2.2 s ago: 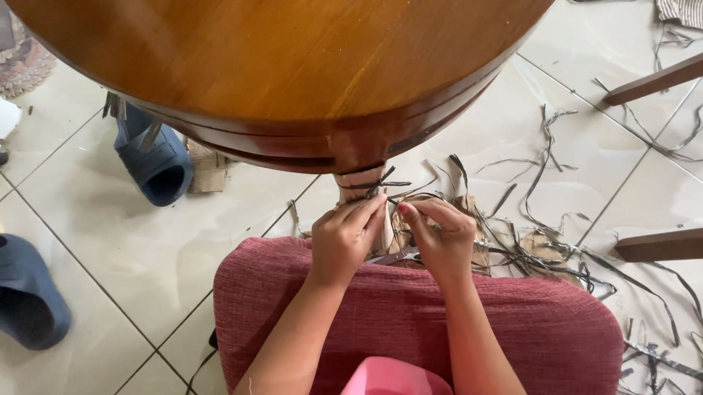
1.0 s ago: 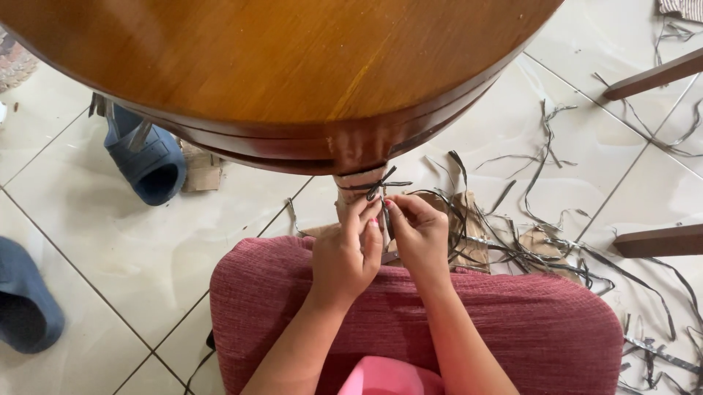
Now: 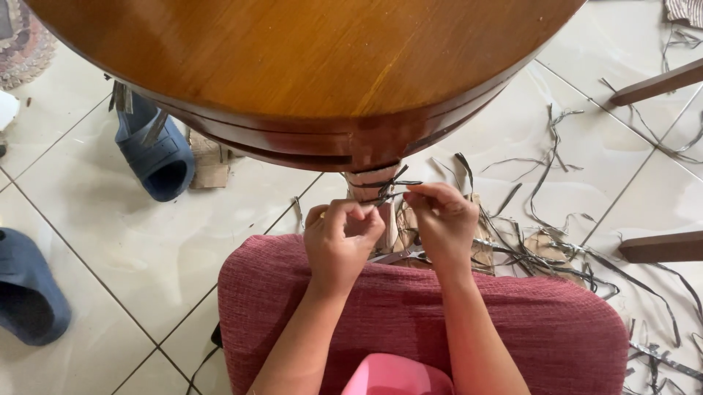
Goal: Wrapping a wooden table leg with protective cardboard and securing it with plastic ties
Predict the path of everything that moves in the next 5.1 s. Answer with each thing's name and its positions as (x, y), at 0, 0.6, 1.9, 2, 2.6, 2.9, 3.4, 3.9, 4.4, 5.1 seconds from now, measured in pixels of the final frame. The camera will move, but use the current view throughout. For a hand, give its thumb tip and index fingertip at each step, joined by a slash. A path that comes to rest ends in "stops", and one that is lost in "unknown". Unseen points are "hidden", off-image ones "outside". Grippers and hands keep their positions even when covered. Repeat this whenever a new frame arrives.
black plastic tie: hidden (467, 235) (405, 231) (397, 228) (404, 249) (376, 208) (369, 201) (356, 207) (362, 217) (374, 217)
left hand: (371, 208)/(361, 216) (392, 282)/(386, 270) (415, 224)/(427, 234) (411, 228)/(429, 237) (343, 232)/(343, 231) (336, 197)/(333, 176) (354, 196)/(362, 187) (334, 215)/(332, 219) (352, 243)/(345, 242) (368, 247)/(361, 244)
right hand: (406, 193)/(407, 187) (468, 239)/(470, 229) (420, 245)/(409, 230) (408, 254)/(398, 214) (468, 211)/(473, 213) (414, 200)/(416, 195) (394, 202)/(388, 199) (383, 219)/(387, 205) (377, 210)/(382, 204) (389, 216)/(386, 211)

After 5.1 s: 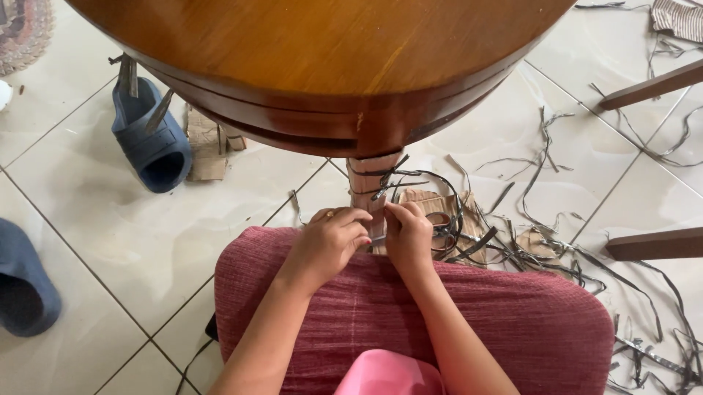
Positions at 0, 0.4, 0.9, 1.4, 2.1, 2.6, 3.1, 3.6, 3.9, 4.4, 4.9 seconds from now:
black plastic tie: (373, 212) (389, 218) (384, 216) (383, 219) (378, 216) (377, 207) (394, 198) (397, 203) (397, 204) (387, 204) (391, 208)
left hand: (368, 241)/(361, 238) (375, 224)/(388, 213) (375, 218)/(383, 221) (377, 229)/(382, 237) (356, 233)/(366, 236) (357, 231)/(363, 217) (376, 212)/(384, 211) (386, 209)/(383, 202) (379, 212)/(385, 205) (385, 210)/(378, 209) (383, 234)/(386, 198)
right hand: (388, 212)/(385, 207) (394, 234)/(391, 228) (391, 215)/(385, 209) (388, 220)/(381, 211) (396, 192)/(391, 203) (390, 184)/(385, 193) (399, 194)/(395, 202) (396, 210)/(398, 206) (397, 206)/(398, 195) (389, 209)/(387, 204) (401, 205)/(385, 203)

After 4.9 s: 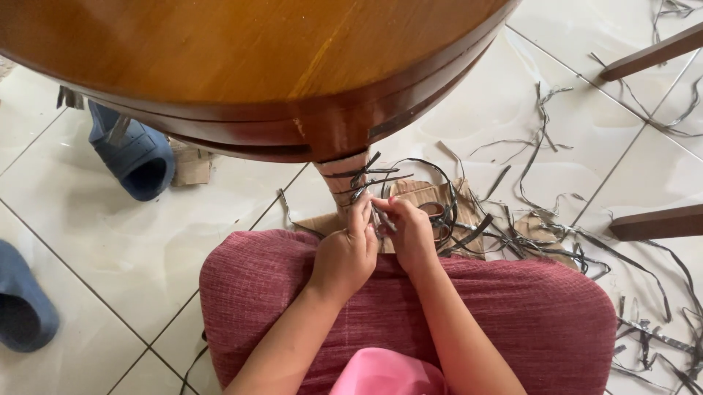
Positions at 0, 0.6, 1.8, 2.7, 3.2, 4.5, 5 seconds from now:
black plastic tie: (372, 205) (367, 199) (354, 201) (373, 186) stops
black plastic tie: hidden hidden hidden hidden (458, 208) (372, 195) (370, 196)
left hand: (369, 231)/(370, 194) (367, 209)/(357, 200) (347, 204)/(340, 197) (376, 264)/(366, 262) (402, 274)/(405, 277) (351, 193)/(350, 191) (347, 195)/(351, 193)
right hand: (387, 200)/(371, 198) (368, 206)/(364, 204) (362, 214)/(372, 209) (447, 227)/(450, 212) (434, 235)/(445, 234) (394, 170)/(386, 164) (390, 205)/(384, 189)

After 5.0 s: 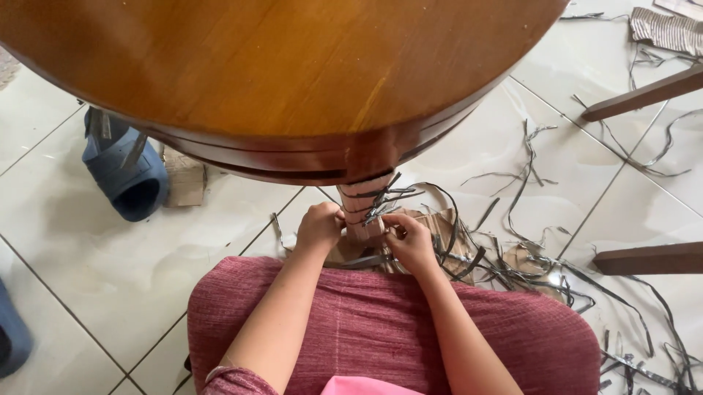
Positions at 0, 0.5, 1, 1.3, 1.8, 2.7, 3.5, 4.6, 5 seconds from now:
black plastic tie: (366, 225) (382, 238) (381, 235) (382, 237) (377, 240) (375, 253) (381, 248) (384, 227) (383, 236)
left hand: (343, 223)/(347, 221) (372, 251)/(365, 246) (388, 237)/(380, 235) (383, 241)/(376, 236) (385, 246)/(379, 239) (382, 250)/(373, 244) (376, 249)/(367, 243) (375, 242)/(385, 242) (379, 241)/(383, 238)
right hand: (385, 234)/(380, 219) (392, 239)/(390, 235) (383, 255)/(381, 259) (388, 242)/(386, 236) (380, 239)/(382, 244) (379, 241)/(378, 242) (388, 231)/(396, 230) (392, 222)/(402, 229) (382, 241)/(397, 238)

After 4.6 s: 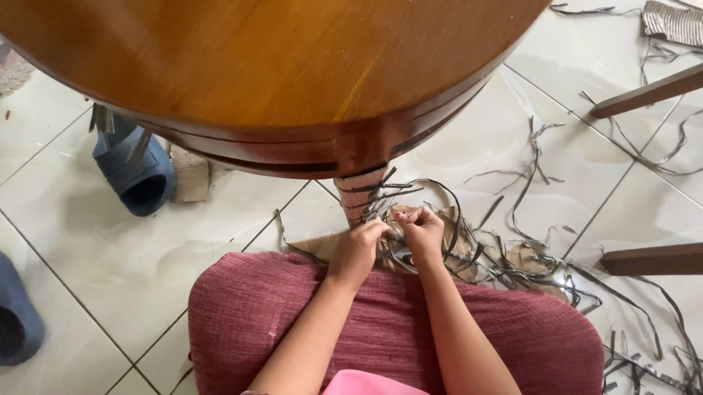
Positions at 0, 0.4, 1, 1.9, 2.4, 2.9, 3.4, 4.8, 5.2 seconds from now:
black plastic tie: (389, 219) (388, 228) (384, 226) (376, 231) (379, 230) (377, 226) (380, 222) (386, 231) (373, 227)
left hand: (380, 234)/(390, 234) (384, 233)/(388, 230) (381, 231)/(388, 229) (370, 248)/(368, 237) (377, 236)/(371, 236) (371, 233)/(357, 236) (367, 236)/(349, 240) (384, 223)/(364, 224) (401, 263)/(385, 253)
right hand: (397, 214)/(407, 222) (387, 233)/(401, 230) (391, 225)/(386, 223) (393, 231)/(383, 228) (383, 227)/(381, 228) (382, 231)/(382, 222) (391, 214)/(394, 208) (393, 240)/(410, 258) (406, 275)/(411, 258)

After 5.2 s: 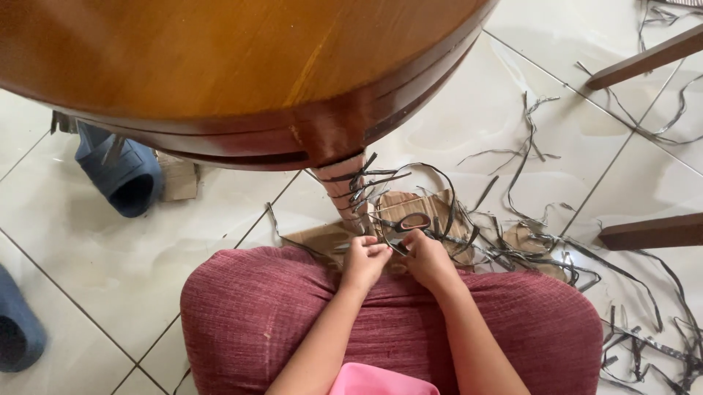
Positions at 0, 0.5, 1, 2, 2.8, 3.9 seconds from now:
left hand: (392, 251)/(376, 242) (396, 280)/(395, 274) (397, 281)/(393, 276) (402, 281)/(396, 275) (395, 317)/(393, 319) (387, 252)/(394, 263)
right hand: (398, 263)/(402, 245) (411, 261)/(411, 251) (395, 242)/(391, 227) (413, 226)/(418, 224) (352, 268)/(359, 259) (392, 289)/(395, 289)

